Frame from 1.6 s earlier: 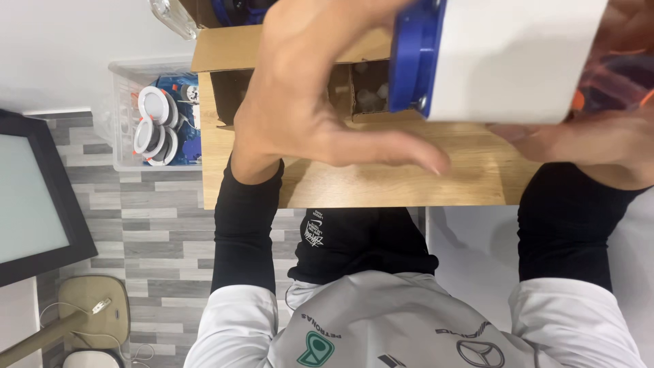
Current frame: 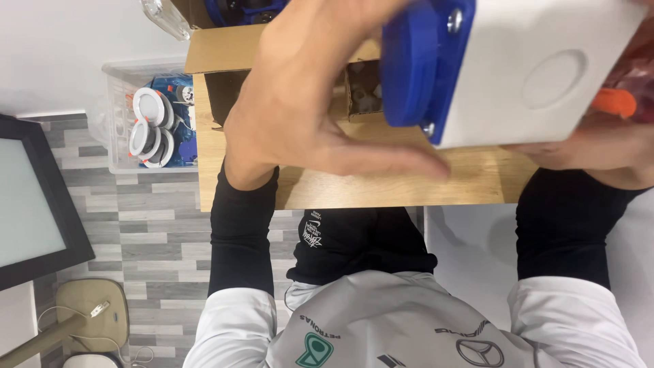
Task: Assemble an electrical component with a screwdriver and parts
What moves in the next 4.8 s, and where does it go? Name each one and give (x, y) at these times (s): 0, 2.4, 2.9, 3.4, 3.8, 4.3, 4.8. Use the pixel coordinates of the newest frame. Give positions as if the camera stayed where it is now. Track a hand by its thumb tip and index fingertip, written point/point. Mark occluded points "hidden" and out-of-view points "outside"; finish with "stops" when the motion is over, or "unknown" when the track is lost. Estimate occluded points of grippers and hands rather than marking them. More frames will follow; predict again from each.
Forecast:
assembled white socket box with blue lid: (501, 70) (509, 48) (497, 39) (468, 35) (455, 46) (273, 59) (104, 132)
orange-handled screwdriver: (623, 97) (625, 77) (610, 52) (591, 62) (617, 53) (536, 118) (436, 166)
right hand: (508, 140)/(518, 32) (500, 95)/(578, 4) (534, 104)/(592, 11) (459, 82)/outside (544, 105)/(575, 81) (540, 138)/(551, 88) (412, 165)/(414, 153)

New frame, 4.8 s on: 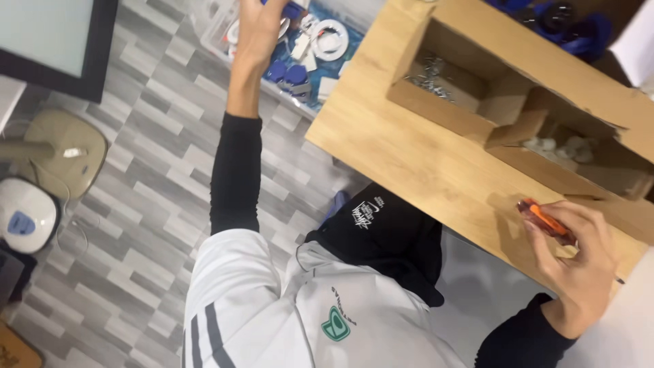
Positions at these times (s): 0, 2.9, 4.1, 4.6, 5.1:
orange-handled screwdriver: (560, 233) (577, 222) stops
blue lidded socket with black core: hidden hidden (492, 208) (482, 205) (477, 206)
right hand: (530, 219)/(544, 211) (614, 220)/(627, 220) unknown

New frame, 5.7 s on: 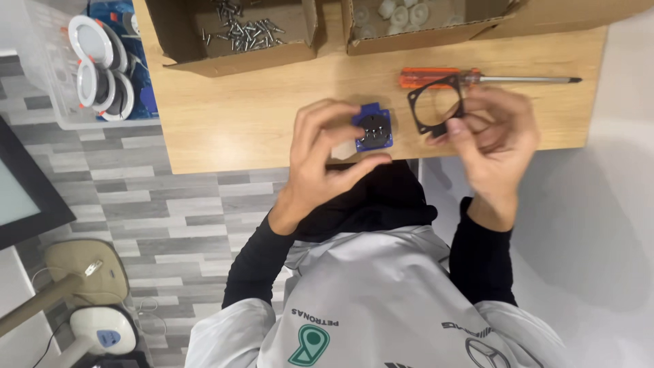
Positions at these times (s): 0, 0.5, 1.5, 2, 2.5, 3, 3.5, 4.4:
black square gasket: (436, 105) (390, 148) (378, 123) (375, 123) (375, 122) (376, 124) stops
left hand: (392, 160)/(361, 132) (369, 148)/(369, 143) (368, 138)/(373, 139) (365, 137)/(371, 138) (364, 135)/(370, 136) (362, 138)/(366, 135) (358, 137)/(362, 141) (381, 148)/(367, 97)
right hand: (447, 121)/(477, 94) (401, 135)/(405, 132) (397, 128)/(395, 133) (389, 127)/(390, 130) (389, 128)/(389, 132) (392, 131)/(390, 133) (396, 130)/(389, 143) (399, 108)/(390, 102)

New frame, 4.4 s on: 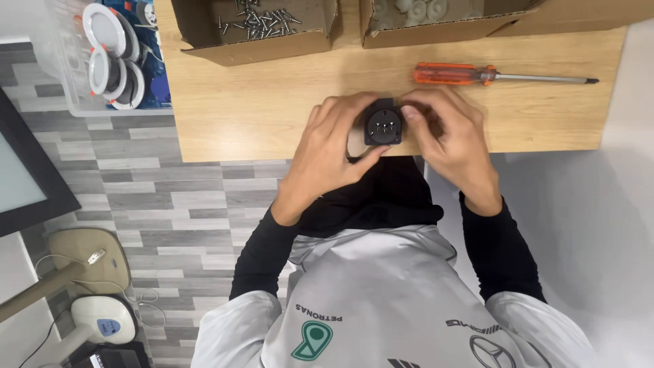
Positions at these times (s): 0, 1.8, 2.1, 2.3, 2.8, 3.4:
blue lidded socket with black core: (383, 125) (361, 94) (351, 88) (343, 100) (323, 116) (378, 136)
black square gasket: (383, 125) (363, 96) (353, 87) (344, 100) (324, 116) hidden
white plastic socket housing: hidden hidden outside (519, 26) (383, 120) (392, 123)
left hand: (389, 147)/(378, 95) (336, 91)/(339, 87) (348, 105)/(327, 79) (342, 126)/(311, 97) (342, 150)/(313, 90) (388, 172)/(386, 120)

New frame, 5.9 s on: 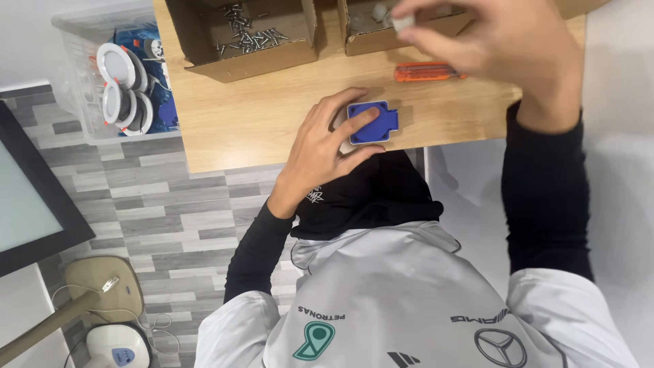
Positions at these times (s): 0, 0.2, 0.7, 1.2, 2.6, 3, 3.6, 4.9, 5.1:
orange-handled screwdriver: (450, 71) (450, 71) (450, 71) (450, 71) (470, 67) (480, 69) outside (417, 57) (431, 65)
blue lidded socket with black core: (372, 121) (372, 120) (372, 119) (379, 133) (382, 122) (381, 126) (381, 127) (368, 132) (368, 132)
white plastic socket housing: (366, 125) (366, 125) (370, 121) (378, 125) (379, 121) (377, 127) (374, 128) (361, 133) (361, 133)
small white cable grommet: hidden (430, 72) (402, 118) (406, 125) hidden hidden hidden hidden hidden
small metal screw: hidden hidden hidden hidden hidden hidden hidden (280, 75) (293, 79)
left hand: (384, 149)/(380, 110) (383, 145)/(380, 112) (380, 142)/(375, 110) (387, 151)/(385, 129) (389, 144)/(389, 114) (392, 149)/(391, 117) (391, 148)/(392, 116) (290, 83)/(275, 55) (304, 85)/(293, 69)

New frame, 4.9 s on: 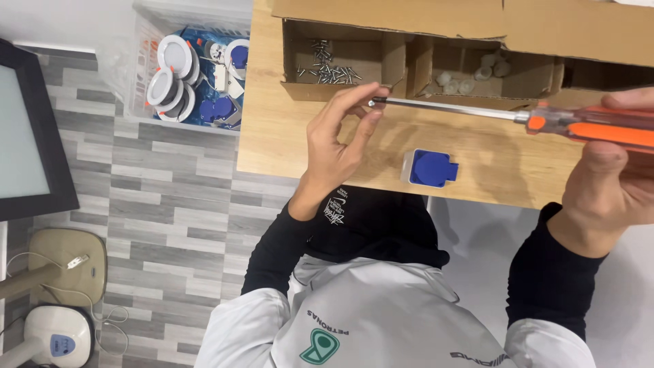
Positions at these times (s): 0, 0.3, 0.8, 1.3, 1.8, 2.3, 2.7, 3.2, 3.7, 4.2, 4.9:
orange-handled screwdriver: (536, 120) (542, 127) (550, 137) (584, 186) (542, 186) (531, 179) (533, 183) (524, 183) (537, 179) (526, 168) (535, 180)
small metal screw: (372, 103) (378, 109) (400, 133) (448, 178) (447, 178) (449, 177) (441, 181) (454, 175) (473, 177) (465, 178) (478, 180)
left hand: (377, 112)/(375, 87) (384, 116)/(383, 101) (396, 136)/(403, 126) (428, 194)/(455, 168) (425, 189)/(450, 165) (425, 197)/(448, 163) (426, 195)/(447, 163) (433, 196)/(450, 164) (437, 199)/(453, 165) stops
right hand: (605, 144)/(588, 113) (615, 155)/(591, 122) (637, 161)/(617, 111) (649, 215)/(614, 158) (609, 205)/(587, 152) (546, 188)/(546, 157) (546, 163)/(561, 180) (517, 199)/(519, 179) (544, 195)/(590, 139) (491, 171)/(532, 166) (514, 188)/(536, 167)

